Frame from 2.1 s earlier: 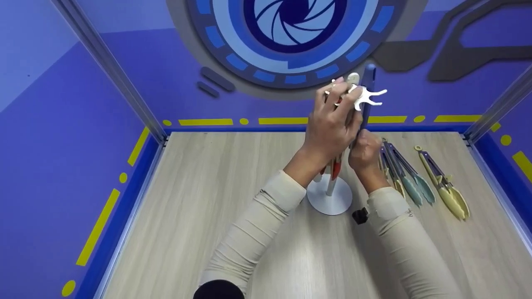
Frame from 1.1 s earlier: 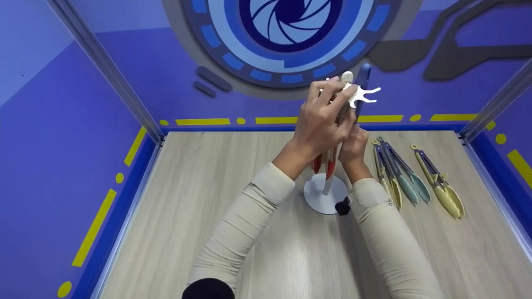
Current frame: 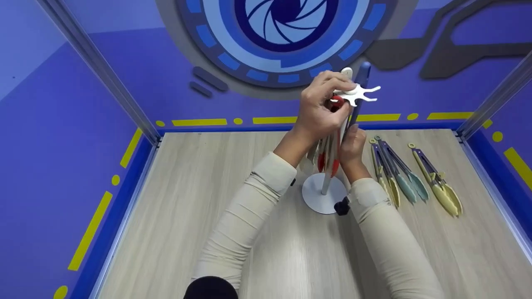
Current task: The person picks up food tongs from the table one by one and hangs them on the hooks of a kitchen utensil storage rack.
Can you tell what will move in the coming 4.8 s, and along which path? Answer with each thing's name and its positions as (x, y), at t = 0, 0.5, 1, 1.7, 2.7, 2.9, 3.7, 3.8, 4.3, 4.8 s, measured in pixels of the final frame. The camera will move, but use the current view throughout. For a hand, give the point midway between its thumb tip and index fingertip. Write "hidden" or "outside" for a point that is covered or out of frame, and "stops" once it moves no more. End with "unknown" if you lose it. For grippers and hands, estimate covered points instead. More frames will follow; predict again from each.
right hand: (351, 137) (349, 137) (346, 140) (347, 137) (352, 142) (350, 140) (377, 157) (380, 161) (383, 171) (380, 171)

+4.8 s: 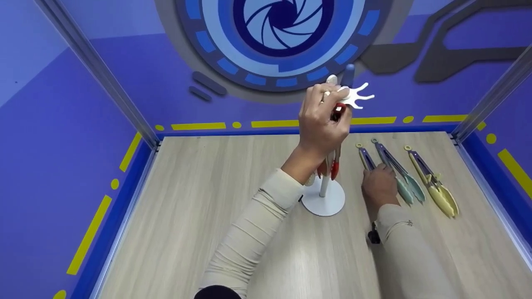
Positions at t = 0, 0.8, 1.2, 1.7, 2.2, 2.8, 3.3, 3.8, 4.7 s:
yellow tongs: (374, 175) (371, 175) (371, 175) (370, 174) (372, 173) (377, 168) (366, 157) (375, 141) (379, 127)
right hand: (377, 173) (370, 177) (371, 175) (371, 175) (370, 180) (372, 174) (362, 158) (372, 143) (376, 132)

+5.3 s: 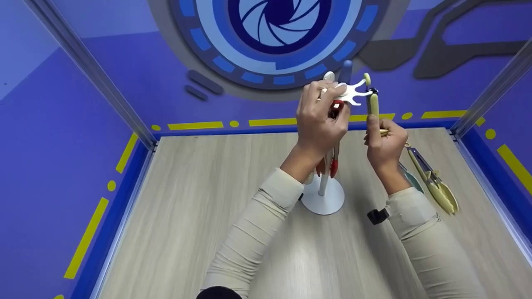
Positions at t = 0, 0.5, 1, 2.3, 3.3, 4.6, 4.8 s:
yellow tongs: (376, 125) (371, 126) (371, 124) (362, 124) (355, 124) (352, 125) (351, 125)
right hand: (372, 128) (368, 130) (366, 130) (357, 127) (356, 130) (352, 133) (352, 131)

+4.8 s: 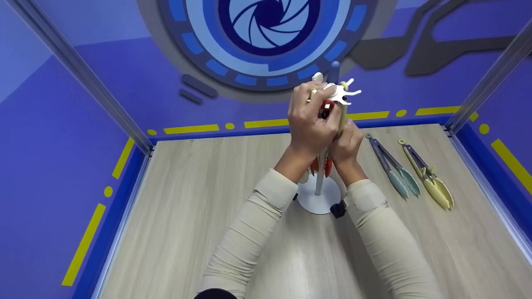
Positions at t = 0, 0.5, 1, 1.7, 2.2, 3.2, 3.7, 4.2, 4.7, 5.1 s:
right hand: (345, 130) (345, 132) (344, 135) (355, 141) (361, 151) (392, 166) stops

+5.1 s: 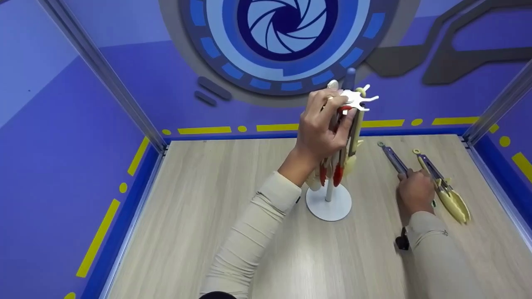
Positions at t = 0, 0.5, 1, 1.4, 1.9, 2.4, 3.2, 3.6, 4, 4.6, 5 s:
teal tongs: (406, 174) (406, 174) (407, 174) (408, 177) (406, 170) (398, 160) (391, 149) (394, 140) (395, 134) (393, 133) (390, 133)
right hand: (405, 178) (406, 178) (407, 179) (409, 181) (405, 172) (400, 163) (396, 156) (397, 147) (397, 143) stops

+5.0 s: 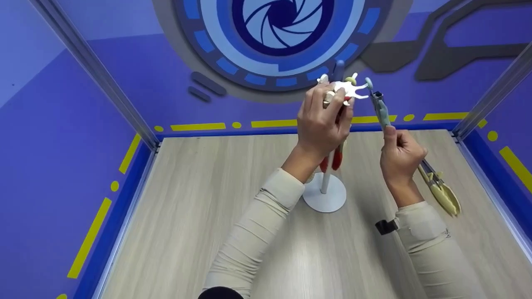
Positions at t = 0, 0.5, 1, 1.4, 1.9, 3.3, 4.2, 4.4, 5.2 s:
teal tongs: (387, 127) (383, 127) (380, 127) (377, 127) (370, 128) (355, 127) stops
right hand: (389, 139) (385, 140) (381, 139) (378, 139) (370, 141) (352, 139) (351, 141) (351, 142) (355, 149)

